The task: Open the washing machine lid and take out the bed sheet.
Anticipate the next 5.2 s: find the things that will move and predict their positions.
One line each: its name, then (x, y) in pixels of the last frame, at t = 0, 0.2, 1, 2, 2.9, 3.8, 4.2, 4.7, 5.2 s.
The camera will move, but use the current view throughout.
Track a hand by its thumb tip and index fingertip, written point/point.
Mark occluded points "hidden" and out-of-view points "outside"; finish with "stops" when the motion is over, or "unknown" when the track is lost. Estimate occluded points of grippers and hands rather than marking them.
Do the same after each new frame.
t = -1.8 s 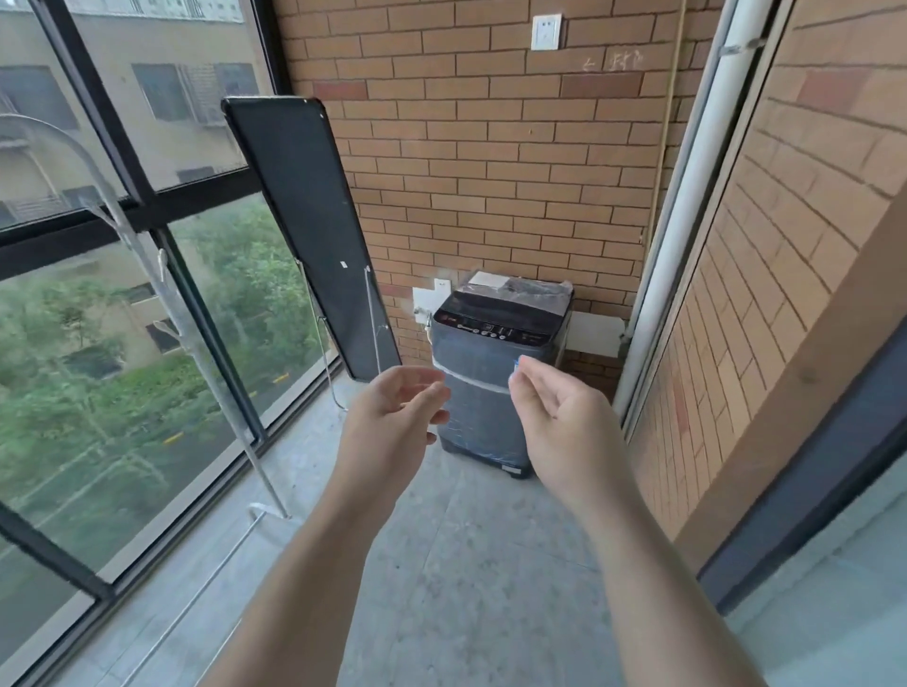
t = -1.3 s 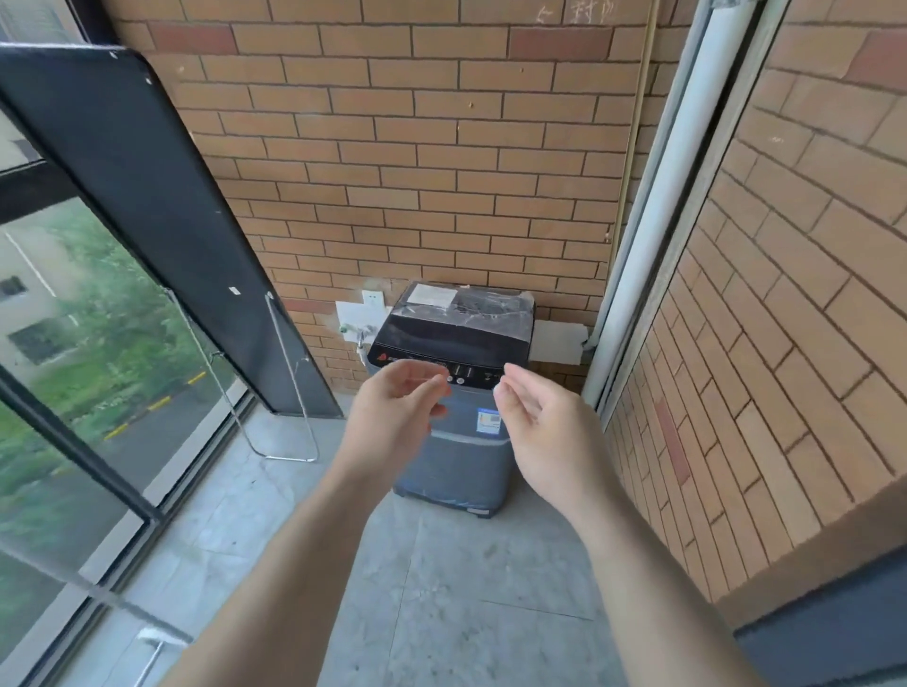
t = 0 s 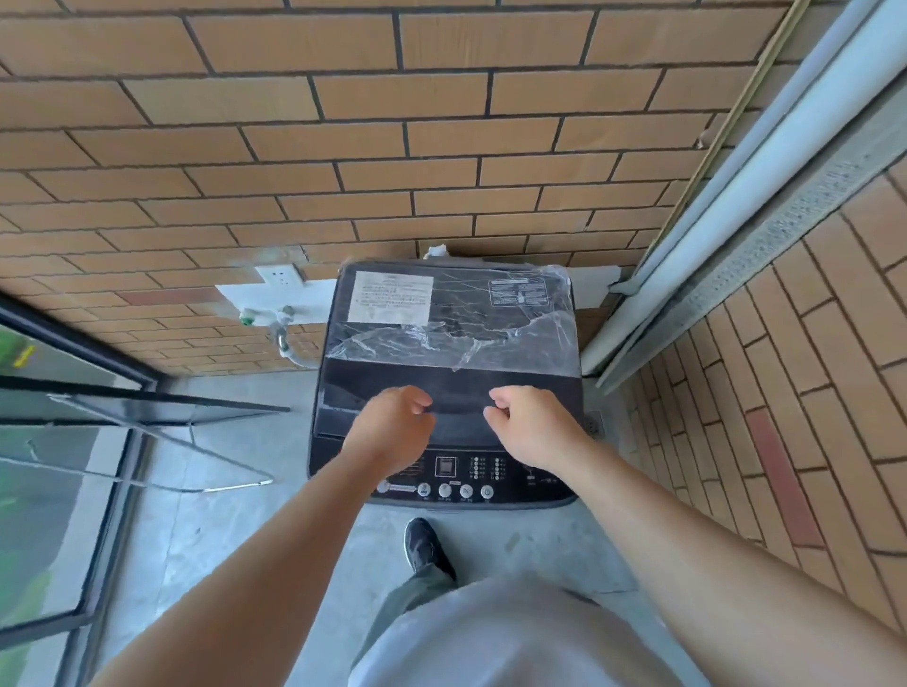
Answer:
translucent dark washing machine lid: (451, 350) (452, 352) (451, 336) (459, 207) stops
white floral bed sheet: hidden hidden (448, 398) (448, 398) (448, 398) (438, 393) (464, 374) (430, 316) (440, 315)
left hand: (424, 411)/(426, 404) (430, 409)/(433, 397) (449, 409)/(445, 364) (418, 199)/(411, 116) (401, 404)/(415, 401) (411, 411)/(406, 376) (421, 369)/(413, 376) (385, 149)/(380, 182) (409, 161)/(377, 175)
right hand: (499, 407)/(505, 425) (482, 404)/(488, 391) (472, 397)/(479, 368) (511, 191)/(512, 122) (481, 410)/(476, 421) (450, 374)/(463, 366) (483, 326)/(498, 318) (461, 321)/(474, 305) (437, 330)/(438, 316)

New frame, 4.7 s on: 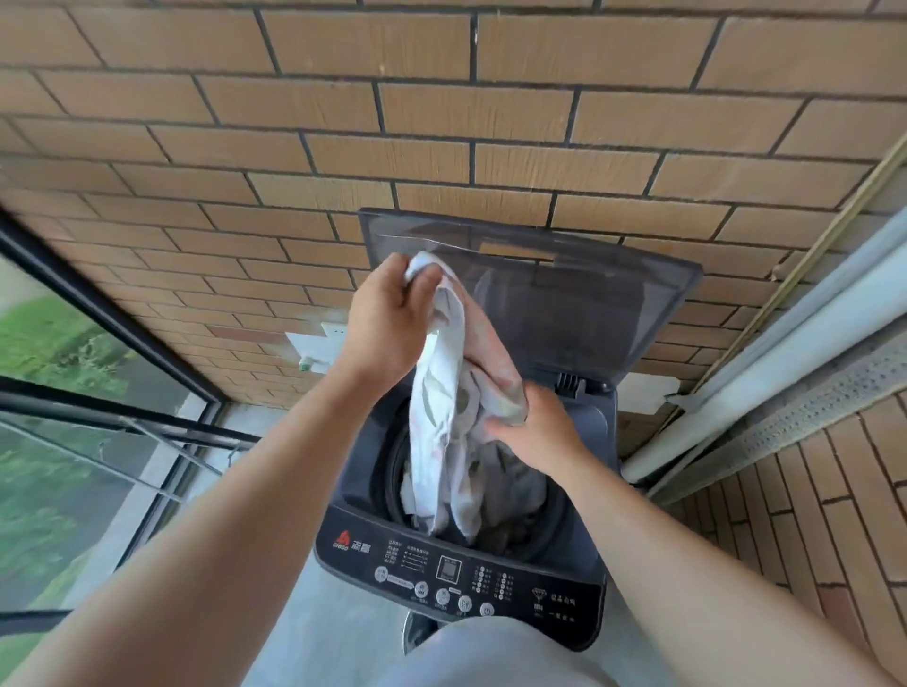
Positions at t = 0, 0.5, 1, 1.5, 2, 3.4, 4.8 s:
white floral bed sheet: (456, 411) (465, 414) (497, 396) (499, 409) (493, 424) (497, 404) (530, 404)
left hand: (430, 268)/(421, 293) (449, 280)/(420, 287) (422, 330)/(412, 310) (356, 271)/(380, 266) (403, 270)/(449, 255) (444, 285)/(436, 298) (515, 332)/(511, 294)
right hand: (485, 423)/(502, 407) (456, 433)/(460, 417) (578, 227)/(593, 276) (577, 312)/(589, 325) (495, 358)/(513, 279) (637, 297)/(657, 273) (640, 194)/(632, 220)

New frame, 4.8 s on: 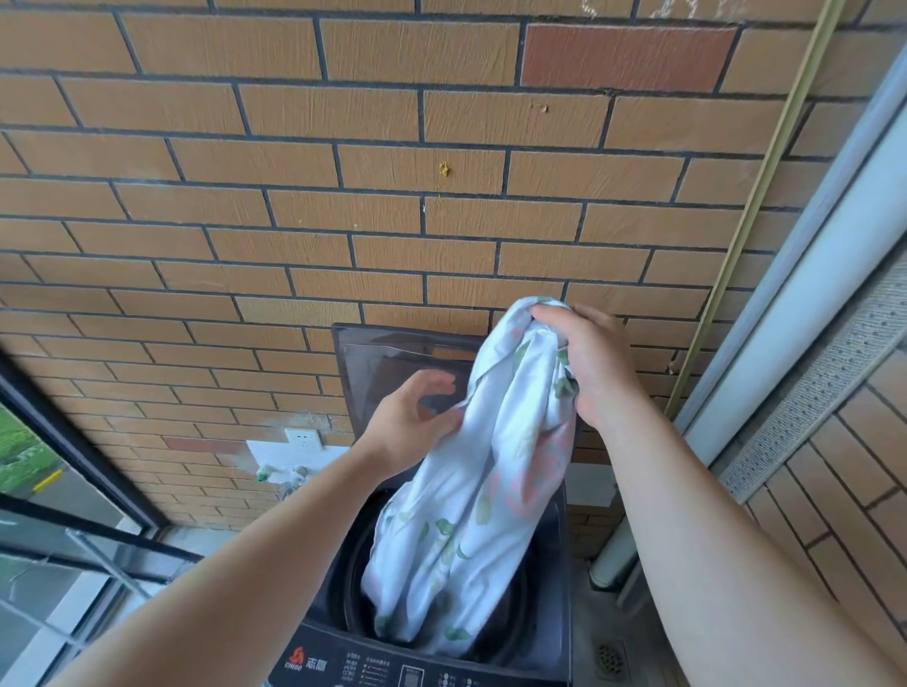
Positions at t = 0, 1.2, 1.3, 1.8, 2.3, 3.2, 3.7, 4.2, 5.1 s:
white floral bed sheet: (479, 482) (473, 476) (469, 477) (469, 510) (477, 487) (468, 492) (464, 510) (460, 497) (454, 504)
left hand: (460, 417)/(456, 387) (415, 441)/(413, 453) (398, 421)/(400, 434) (465, 356)/(463, 366) (408, 417)/(400, 438) (416, 433)/(402, 442) (428, 357)/(453, 357) (413, 388)/(413, 383) (444, 355)/(468, 346)
right hand: (532, 313)/(533, 329) (533, 307)/(533, 319) (530, 328)/(536, 343) (466, 418)/(480, 419) (521, 351)/(542, 357) (530, 337)/(522, 342) (440, 433)/(450, 392) (497, 346)/(507, 371) (454, 398)/(487, 303)

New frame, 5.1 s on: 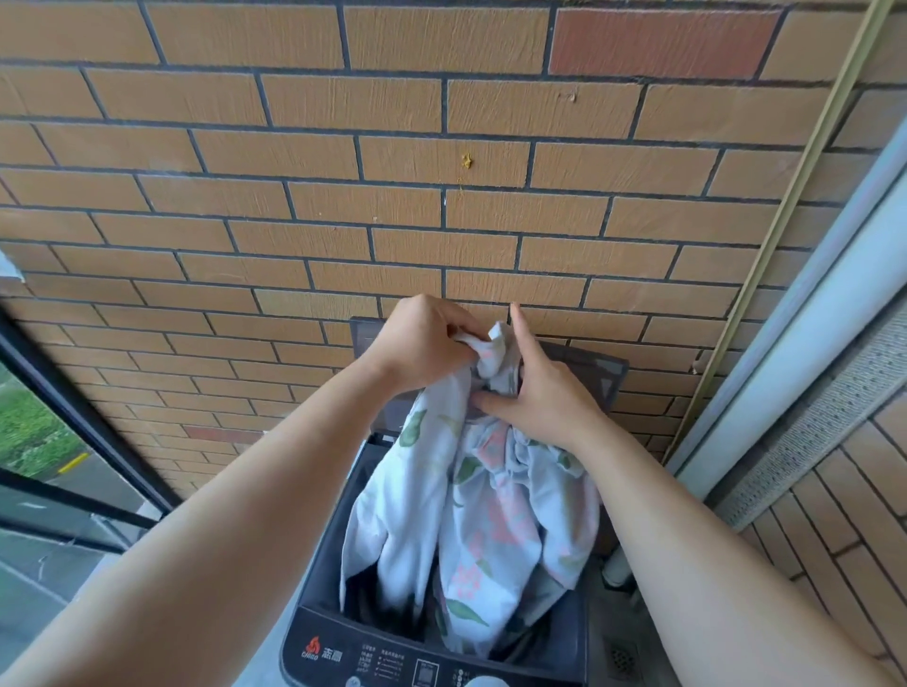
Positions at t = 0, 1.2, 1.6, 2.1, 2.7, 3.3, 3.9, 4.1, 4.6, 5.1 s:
white floral bed sheet: (475, 503) (471, 506) (483, 491) (482, 500) (489, 485) (469, 460) (479, 473) (479, 471) (479, 467) (470, 434)
left hand: (467, 351)/(491, 343) (440, 350)/(452, 326) (391, 435)/(384, 438) (435, 204)/(436, 217) (399, 405)/(405, 420) (459, 254)/(450, 237) (460, 334)/(443, 337) (467, 337)/(460, 353) (460, 375)/(461, 369) (448, 278)/(443, 286)
right hand: (475, 396)/(511, 300) (450, 391)/(475, 406) (496, 363)/(517, 388) (479, 388)/(507, 408) (502, 371)/(523, 389) (497, 332)/(530, 374) (562, 323)/(576, 300) (617, 304)/(628, 285) (583, 306)/(583, 290) (498, 312)/(506, 337)

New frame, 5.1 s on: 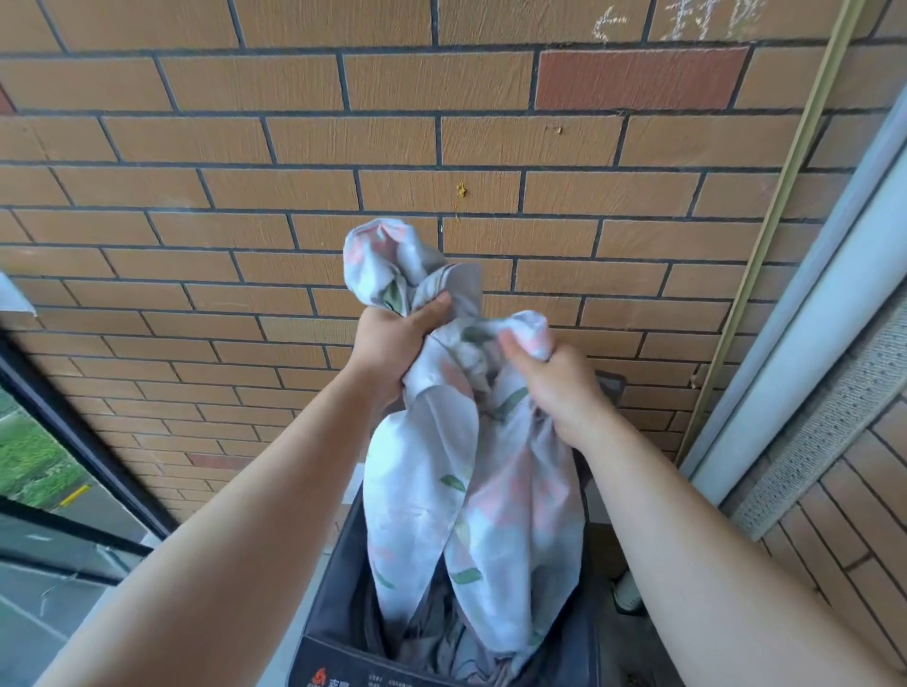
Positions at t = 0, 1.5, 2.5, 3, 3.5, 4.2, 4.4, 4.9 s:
white floral bed sheet: (471, 453) (476, 411) (482, 424) (525, 443) (522, 402) (497, 415) (506, 422) (492, 413)
left hand: (445, 302)/(441, 309) (451, 360)/(422, 296) (557, 232)/(541, 204) (533, 408)/(516, 318) (493, 346)/(497, 310) (515, 299)/(460, 240) (520, 387)/(459, 283) (491, 430)/(416, 334)
right hand: (495, 333)/(503, 357) (449, 327)/(465, 336) (448, 382)/(430, 352) (539, 198)/(521, 229) (621, 129)/(567, 175) (522, 207)/(500, 224) (535, 185)/(502, 193) (555, 162)/(525, 168)

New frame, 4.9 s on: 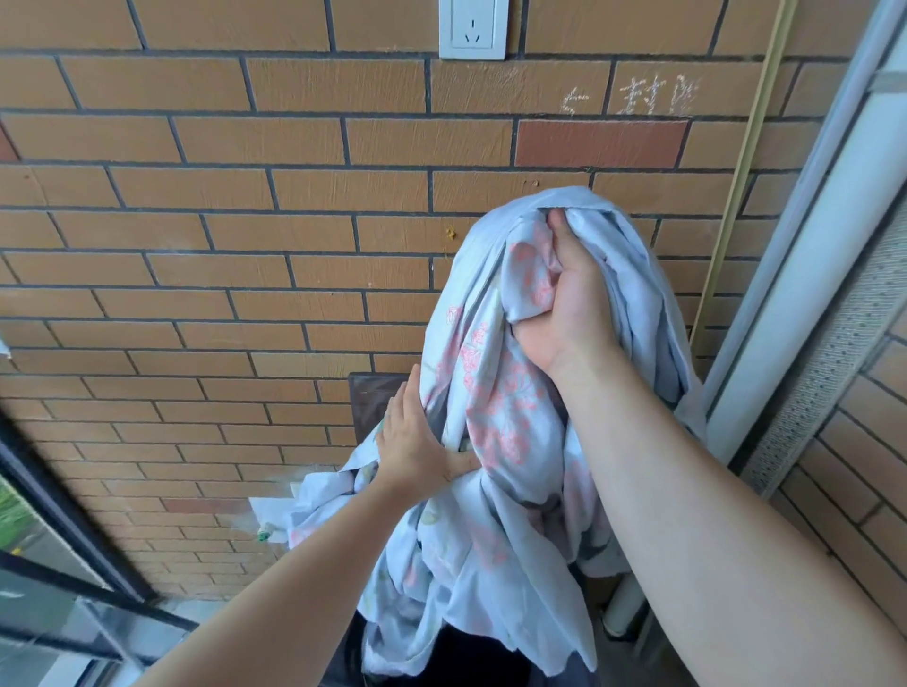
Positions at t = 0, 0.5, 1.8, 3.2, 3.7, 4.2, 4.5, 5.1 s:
white floral bed sheet: (496, 432) (477, 428) (552, 554) hidden hidden hidden hidden hidden
left hand: (493, 450)/(418, 364) (440, 470)/(367, 430) (398, 326)/(387, 290) unknown
right hand: (545, 217)/(521, 221) (586, 184)/(563, 183) (641, 253)/(555, 230) unknown

